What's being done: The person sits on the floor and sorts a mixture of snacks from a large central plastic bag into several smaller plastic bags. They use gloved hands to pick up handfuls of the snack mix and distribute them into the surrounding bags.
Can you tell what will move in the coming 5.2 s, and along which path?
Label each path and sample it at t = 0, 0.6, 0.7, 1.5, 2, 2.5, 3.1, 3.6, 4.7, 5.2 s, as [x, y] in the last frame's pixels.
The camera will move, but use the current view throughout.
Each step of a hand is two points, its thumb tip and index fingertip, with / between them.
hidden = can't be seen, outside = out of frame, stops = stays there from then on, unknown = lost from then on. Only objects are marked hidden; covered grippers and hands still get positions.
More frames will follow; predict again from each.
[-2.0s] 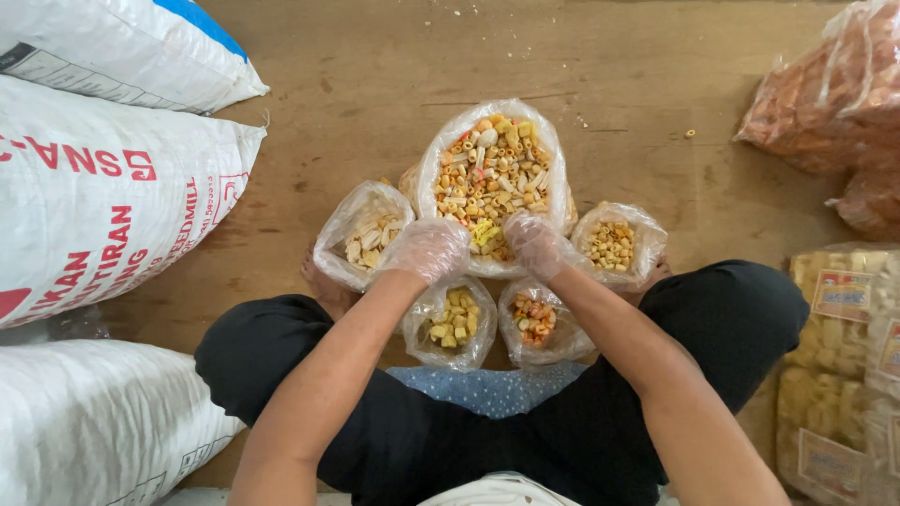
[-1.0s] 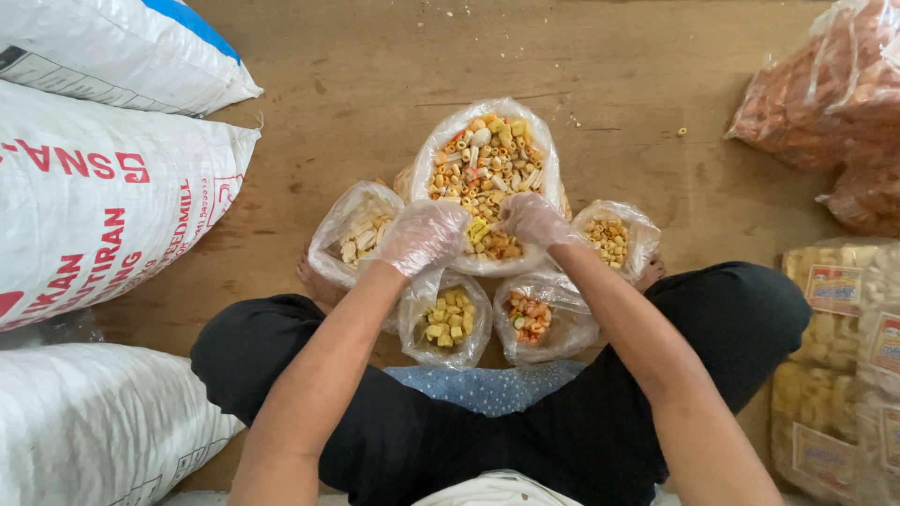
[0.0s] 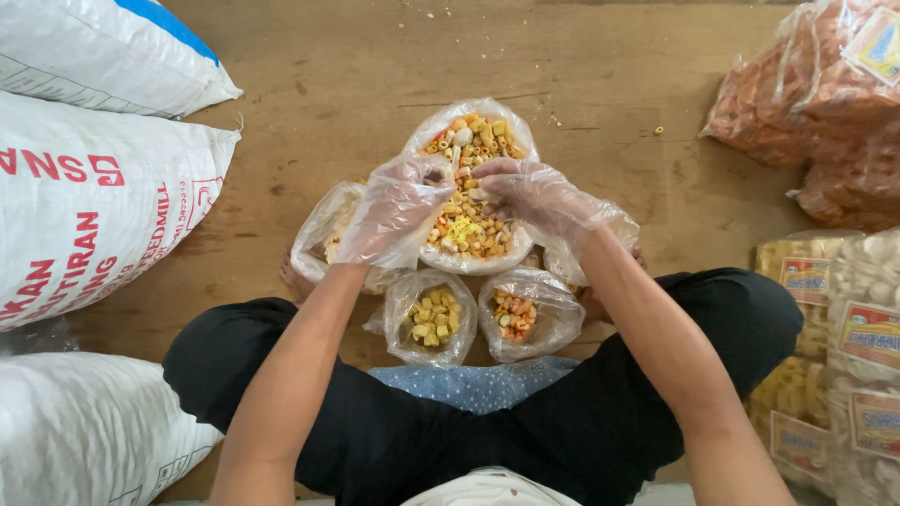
bunch of pale flat crackers: [471, 184] [490, 194] [484, 193] [502, 175] [489, 182] [491, 176] hidden hidden hidden hidden
left hand: [457, 189]/[445, 201] [417, 202]/[407, 181] [454, 212]/[446, 186] [401, 212]/[388, 210] [419, 207]/[414, 208] [489, 181]/[472, 196] [392, 212]/[382, 227] [366, 232]/[361, 242] [418, 249]/[410, 250] [436, 229]/[431, 228]
right hand: [483, 184]/[474, 172] [496, 184]/[498, 177] [490, 185]/[493, 177] [508, 166]/[508, 171] [498, 173]/[492, 173] [493, 182]/[495, 172] [475, 222]/[467, 209] [454, 260]/[444, 245] [490, 258]/[494, 271] [480, 270]/[483, 270]

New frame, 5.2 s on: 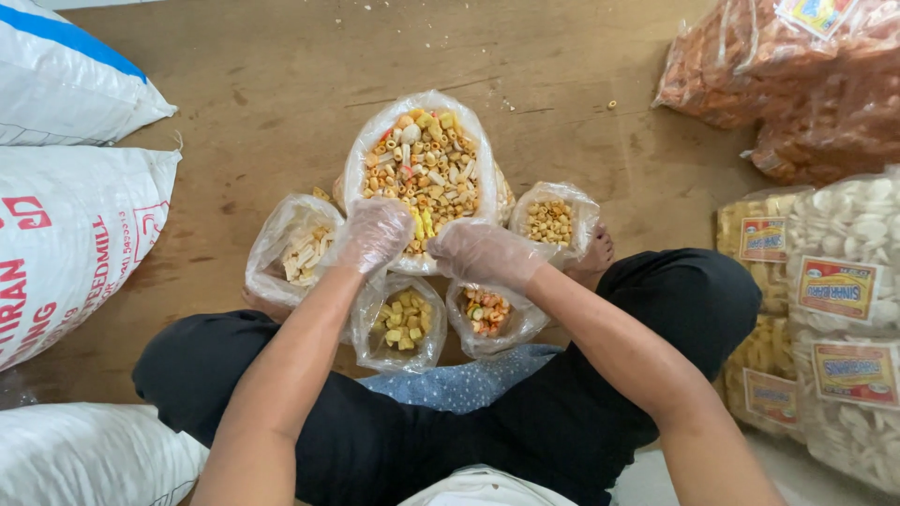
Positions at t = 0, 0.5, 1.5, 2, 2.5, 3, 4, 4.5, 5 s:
left hand: [400, 233]/[395, 232] [430, 188]/[427, 193] [354, 201]/[346, 199] [393, 203]/[388, 209] [415, 210]/[416, 198] [391, 221]/[381, 223] [383, 241]/[381, 239] [391, 186]/[381, 180] [353, 193]/[352, 204]
right hand: [447, 271]/[451, 270] [446, 205]/[439, 185] [409, 197]/[416, 167] [410, 198]/[415, 182] [399, 218]/[402, 200] [416, 184]/[408, 157] [438, 189]/[446, 186] [376, 185]/[368, 182] [400, 196]/[382, 186]

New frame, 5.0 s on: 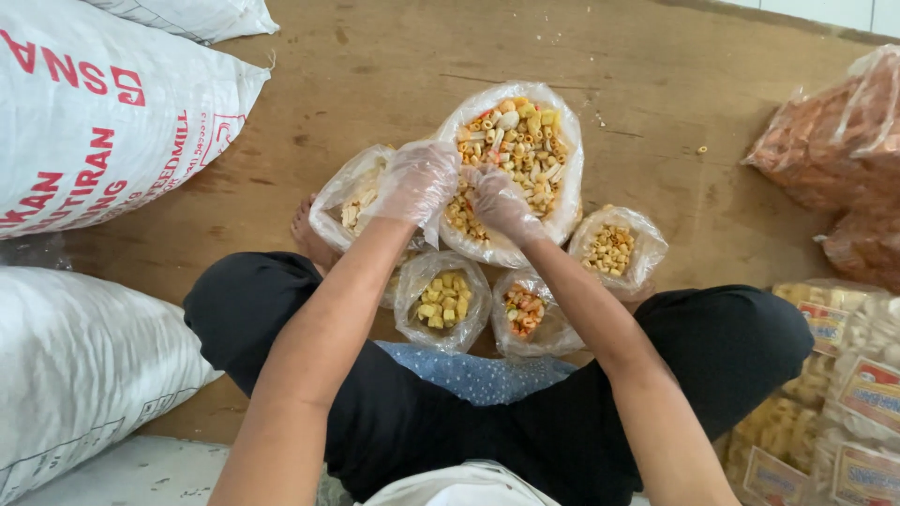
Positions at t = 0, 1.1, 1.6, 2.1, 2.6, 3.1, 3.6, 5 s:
bunch of pale flat crackers: hidden hidden hidden hidden hidden hidden [590, 133] [563, 188]
left hand: [451, 165]/[443, 175] [464, 184]/[459, 182] [512, 171]/[507, 173] [502, 156]/[497, 164] [507, 161]/[505, 171] [499, 174]/[510, 161] [524, 157]/[527, 129] [556, 221]/[543, 198]
right hand: [488, 180]/[474, 165] [485, 194]/[478, 180] [518, 174]/[515, 168] [559, 204]/[557, 195] [541, 206]/[544, 210] [526, 194]/[535, 194] [584, 143]/[575, 139] [538, 194]/[534, 189]

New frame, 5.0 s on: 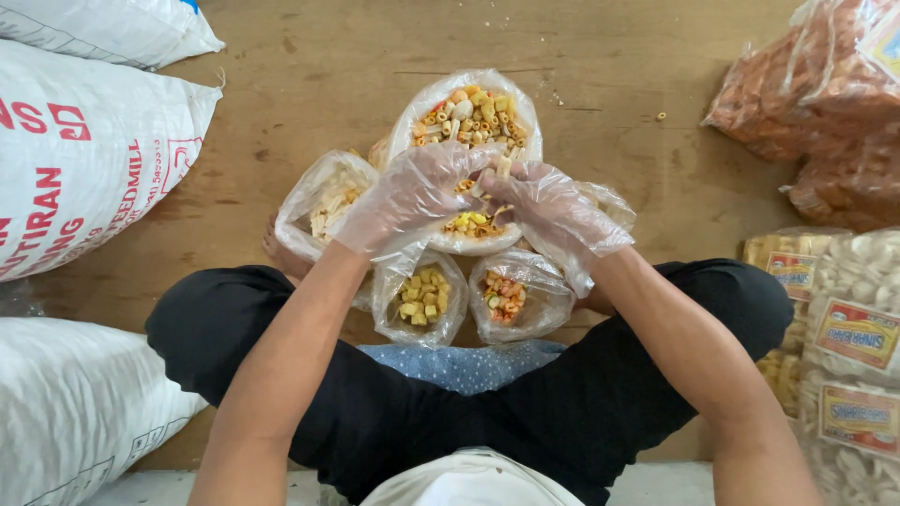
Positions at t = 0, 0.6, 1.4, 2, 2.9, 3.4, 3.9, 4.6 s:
left hand: [496, 200]/[482, 180] [458, 191]/[434, 191] [492, 184]/[453, 189] [354, 186]/[340, 196] [483, 196]/[468, 183] [368, 185]/[360, 182] [403, 194]/[391, 191] [464, 186]/[468, 175]
right hand: [475, 176]/[474, 172] [479, 182]/[473, 184] [481, 183]/[477, 175] [487, 170]/[484, 180] [470, 204]/[477, 205] [500, 222]/[504, 221] [502, 201]/[509, 205] [464, 185]/[447, 168]

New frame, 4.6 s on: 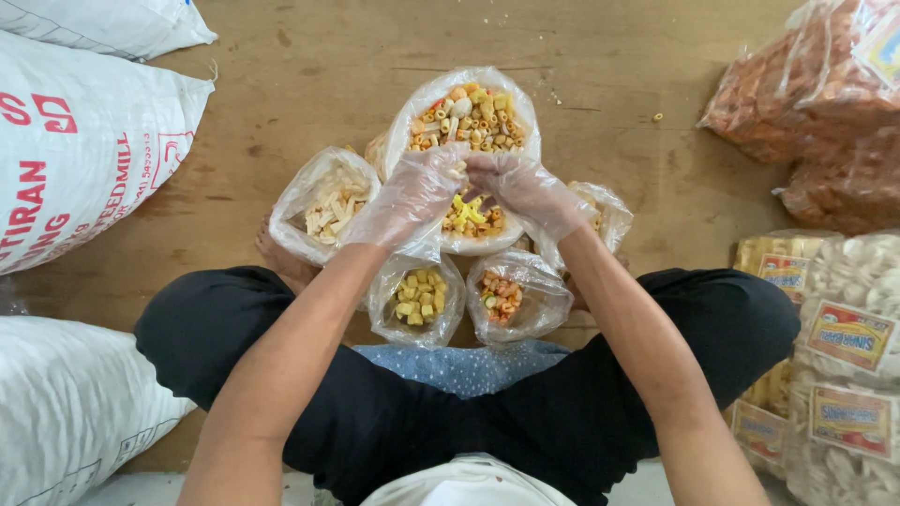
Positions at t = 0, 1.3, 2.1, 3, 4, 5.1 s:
left hand: [472, 180]/[476, 169] [415, 154]/[432, 150] [444, 183]/[443, 185] [372, 169]/[362, 174] [396, 175]/[379, 173] [498, 163]/[532, 170]
right hand: [471, 179]/[454, 162] [488, 154]/[487, 151] [439, 184]/[435, 176] [437, 230]/[420, 208] [444, 212]/[435, 199] [504, 195]/[494, 183]

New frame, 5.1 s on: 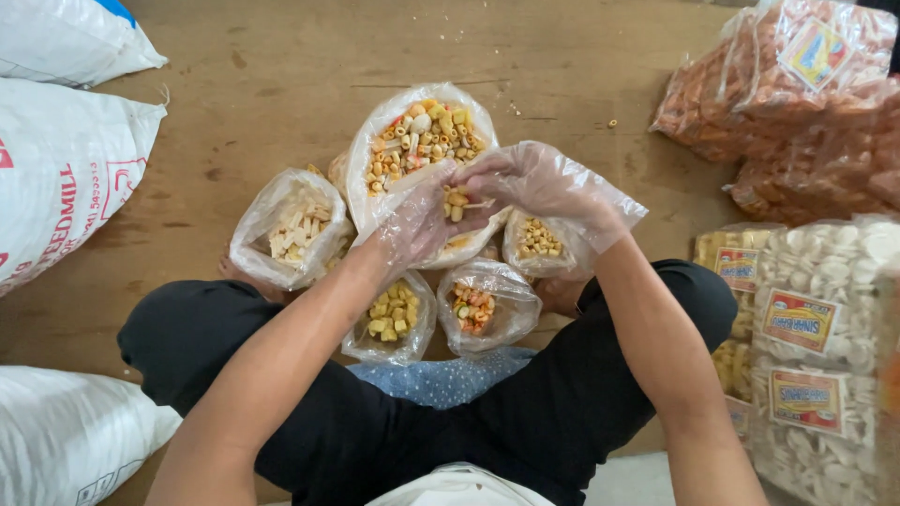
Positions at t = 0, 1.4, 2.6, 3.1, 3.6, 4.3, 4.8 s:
handful of mixed snack pieces: [456, 202] [449, 211] [403, 213] [440, 220] [444, 226] [440, 233] [462, 238]
left hand: [457, 160]/[490, 166] [456, 197]/[453, 207] [410, 188]/[419, 194] [450, 203]/[462, 191] [446, 206]/[461, 205] [450, 227]/[459, 205] [462, 218]/[477, 215]
right hand: [461, 187]/[452, 177] [457, 224]/[448, 192] [552, 213]/[562, 198] [444, 224]/[438, 203] [435, 241]/[435, 221] [540, 216]/[520, 203] [467, 244]/[453, 218]

